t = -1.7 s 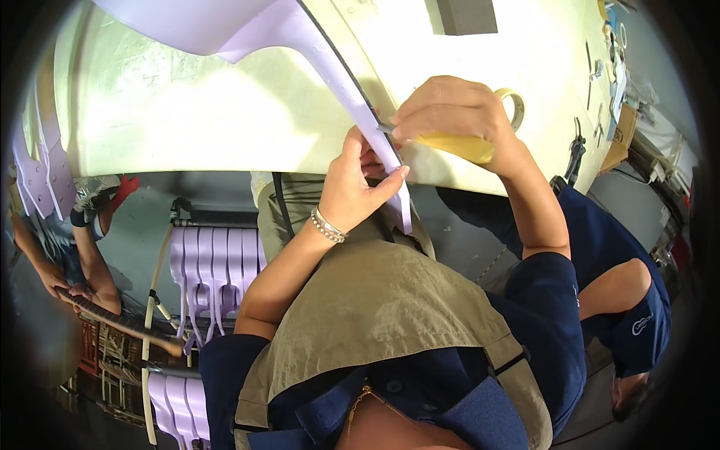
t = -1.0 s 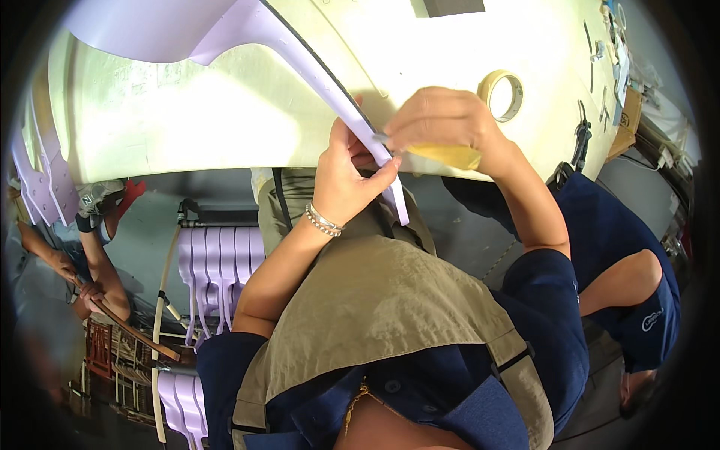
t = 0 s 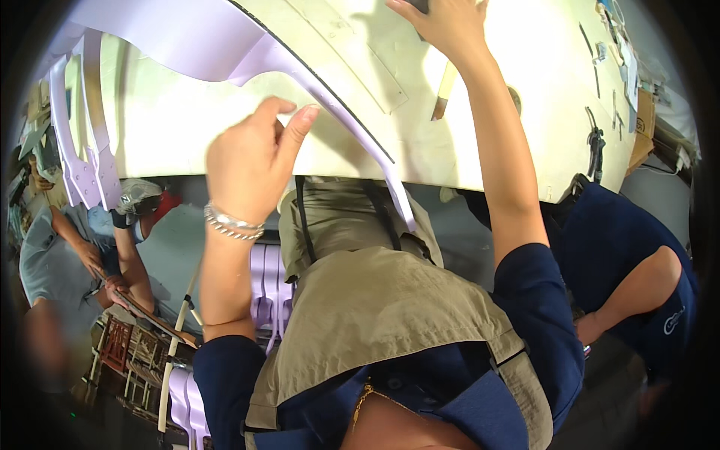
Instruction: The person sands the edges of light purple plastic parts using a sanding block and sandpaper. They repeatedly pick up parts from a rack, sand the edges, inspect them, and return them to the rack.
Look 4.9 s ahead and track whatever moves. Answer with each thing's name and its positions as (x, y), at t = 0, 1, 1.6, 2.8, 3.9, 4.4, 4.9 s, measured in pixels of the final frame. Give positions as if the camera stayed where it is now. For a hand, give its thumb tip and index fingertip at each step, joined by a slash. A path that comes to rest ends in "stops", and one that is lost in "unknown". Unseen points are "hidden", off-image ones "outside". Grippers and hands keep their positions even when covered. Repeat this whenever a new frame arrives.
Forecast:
light purple ukulele: (231, 47) (239, 57) (230, 57) (228, 60) (243, 200) (230, 271) (334, 405)
dark sanding block with blue sandpaper: (419, 7) (418, 150) (365, 86) (348, 76) (434, 32) stops
left hand: (318, 109)/(292, 116) outside outside outside (347, 227)/(339, 214) (241, 302)/(227, 304) (359, 448)/(351, 442)
right hand: (406, 6)/outside (398, 175)/(401, 134) (339, 101)/(342, 57) (333, 102)/(336, 58) (374, 253)/(363, 234) (236, 239)/(247, 245) (243, 240)/(255, 239)

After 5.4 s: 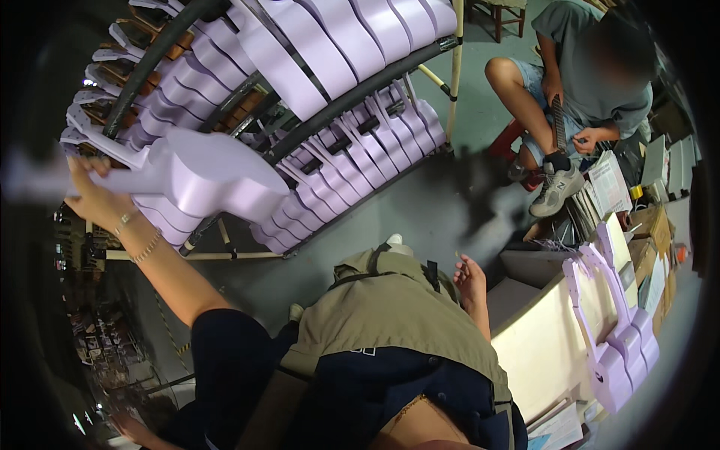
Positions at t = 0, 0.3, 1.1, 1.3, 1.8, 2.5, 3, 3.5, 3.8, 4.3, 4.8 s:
light purple ukulele: (182, 178) (200, 97) (238, 72) (250, 78) (237, 80) (237, 80) (237, 80) hidden hidden hidden hidden
light purple ukulele: (180, 165) (180, 165) (180, 165) (180, 165) (161, 164) (165, 166) (464, 278) (495, 257) (491, 267) (514, 265) (521, 289)
left hand: (85, 151)/(73, 150) (123, 59)/(108, 60) (185, 16)/(168, 29) (194, 16)/(163, 29) (138, 146)/(107, 163) (96, 160)/(98, 158) (177, 182)/(192, 134) (550, 163)/(550, 177) (563, 233)/(570, 237) (562, 260)/(564, 259) (568, 318)/(570, 309)
right hand: (472, 259)/(463, 256) (475, 247)/(468, 243) (471, 249)/(466, 245) (468, 251)/(464, 248) (472, 238)/(467, 237) (438, 247)/(433, 246) (464, 287)/(456, 280) (487, 382)/(489, 355) (462, 395)/(477, 366) (449, 413)/(472, 385) (436, 426)/(459, 399)

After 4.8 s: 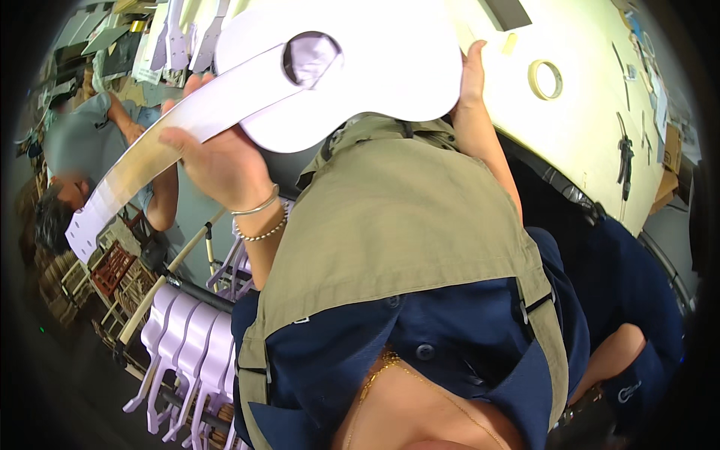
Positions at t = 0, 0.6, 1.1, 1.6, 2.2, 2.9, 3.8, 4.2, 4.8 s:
light purple ukulele: (264, 81) (294, 80) (283, 91) (287, 100) (314, 114) (292, 99) (376, 18) (333, 22) (277, 61)
left hand: (156, 141)/(174, 101) (205, 194)/(170, 78) (166, 165)/(184, 103) (181, 161)/(203, 126) (278, 114)/(289, 100) (193, 112)/(192, 103) outside outside (189, 89)/(202, 72)
right hand: (485, 40)/(432, 31) (435, 76)/(440, 44) (426, 69)/(439, 26) (432, 79)/(441, 23) (387, 164)/(372, 33) (416, 86)/(438, 18) (414, 67)/outside (464, 38)/(479, 21) (484, 53)/(441, 35)

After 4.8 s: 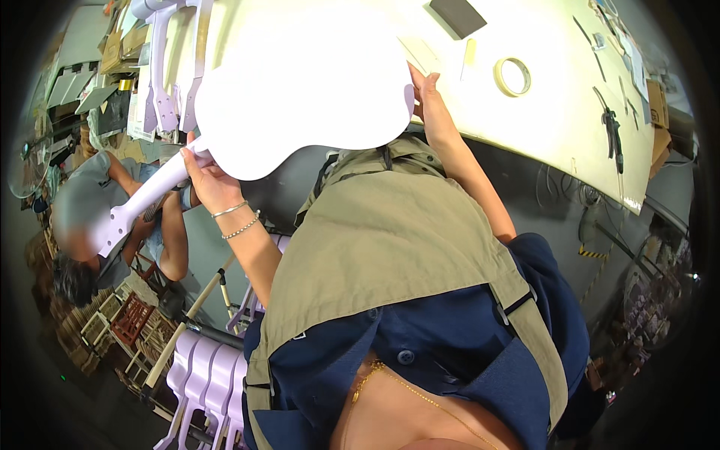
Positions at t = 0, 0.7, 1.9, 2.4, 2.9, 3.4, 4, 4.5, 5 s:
light purple ukulele: (257, 112) (292, 103) (327, 77) (340, 71) (180, 126) (184, 131) (183, 124) (198, 121) (199, 116)
left hand: (181, 151)/(191, 132) (194, 115)/(193, 86) (202, 96)/(199, 40) (186, 104)/(186, 51) (144, 86)/(150, 77) (149, 81)/(149, 73) (135, 69)/(135, 62) (160, 55)/(158, 49) (163, 48)/(164, 43)
right hand: (439, 70)/(400, 60) (422, 92)/(404, 79) (462, 99)/(448, 80) (465, 78)/(438, 66) (428, 68)/(382, 97) (432, 65)/(386, 90) (436, 68)/(391, 90) (418, 82)/(416, 111) (416, 93)/(419, 116)

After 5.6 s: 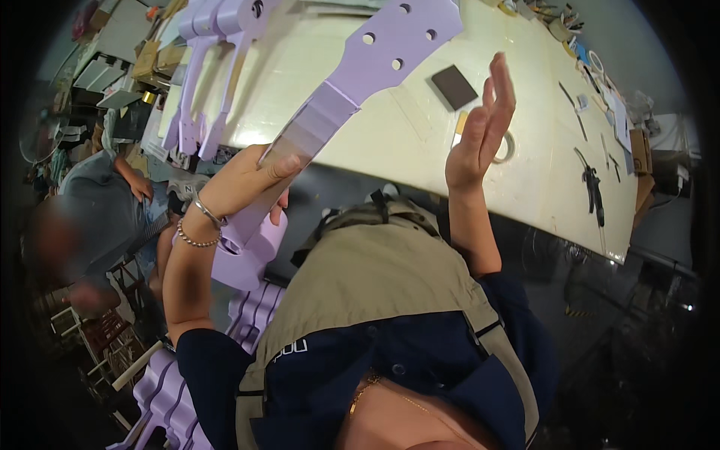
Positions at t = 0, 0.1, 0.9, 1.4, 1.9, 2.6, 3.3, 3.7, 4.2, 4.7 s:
light purple ukulele: (250, 214) (262, 240) (264, 259) (259, 261) (249, 269) (248, 266) (199, 231) (205, 216) (217, 197) (245, 124)
left hand: (301, 163)/(290, 190) (319, 194)/(299, 223) (312, 219)/(302, 238) (299, 226)/(284, 256) (289, 226)/(285, 249) (289, 220)/(287, 226) (142, 181)/(161, 177) (150, 162)/(173, 158) (168, 123)/(198, 124) (219, 23)/(243, 40)
right hand: (480, 106)/(492, 64) (459, 102)/(475, 61) (350, 168)/(401, 101) (393, 122)/(403, 90) (395, 116)/(382, 105) (401, 107)/(391, 92) (390, 124)/(379, 120) (396, 134)/(384, 132) (403, 131)/(389, 129) (400, 118)/(387, 116)

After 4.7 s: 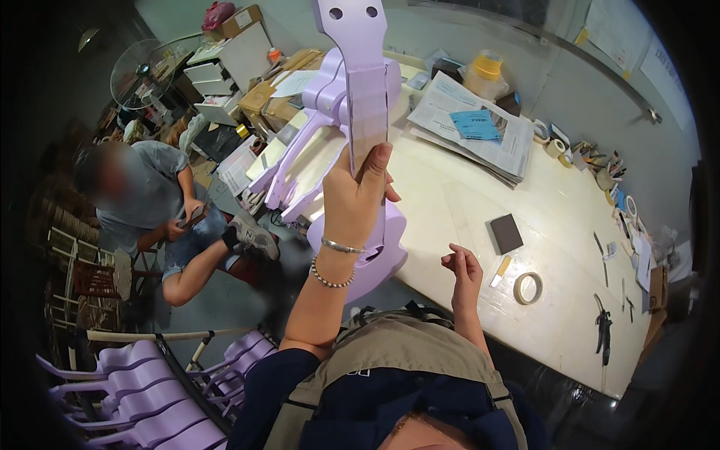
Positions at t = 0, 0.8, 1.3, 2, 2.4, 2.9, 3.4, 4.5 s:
light purple ukulele: (371, 223) (426, 209) (420, 219) (426, 221) (443, 195) (436, 208) (443, 215) (447, 223)
purple-painted masking tape strip: hidden hidden hidden (414, 156) (380, 257) (238, 211) (283, 198) hidden
left hand: (387, 145)/(386, 158) (439, 142)/(440, 132) (423, 86)/(405, 63) (410, 166)/(397, 151) (321, 302)/(309, 299) (165, 234)/(161, 239) (110, 298)/(110, 301) (294, 190)/(296, 188)
right hand: (460, 251)/(450, 247) (395, 211)/(415, 143) (400, 185)/(423, 148) (426, 156)/(438, 131) (442, 123)/(459, 105) (463, 184)/(438, 153) (470, 225)/(438, 214) (465, 219)/(491, 181)

